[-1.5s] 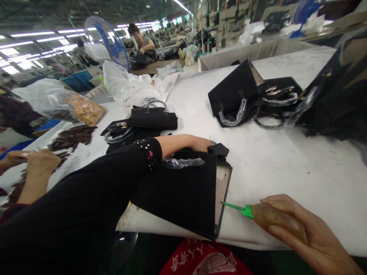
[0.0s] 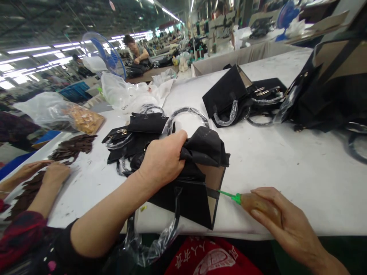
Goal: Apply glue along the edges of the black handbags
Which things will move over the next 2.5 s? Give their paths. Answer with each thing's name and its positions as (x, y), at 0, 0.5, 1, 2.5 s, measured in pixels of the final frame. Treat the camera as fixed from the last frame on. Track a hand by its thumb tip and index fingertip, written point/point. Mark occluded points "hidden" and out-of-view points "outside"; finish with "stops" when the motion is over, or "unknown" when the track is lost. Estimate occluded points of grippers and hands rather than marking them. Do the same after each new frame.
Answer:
black handbag with plastic-wrapped handles: (186, 180) (183, 191) (180, 201) (170, 230)
glue bottle with green nozzle: (256, 205) (255, 202) (255, 206) (255, 229)
left hand: (181, 150)/(181, 147) (164, 178)/(168, 175) (162, 189)/(167, 183) (154, 204)/(161, 200)
right hand: (257, 210)/(255, 199) (253, 200)/(252, 200) (253, 210)/(252, 204) (252, 231)/(247, 226)

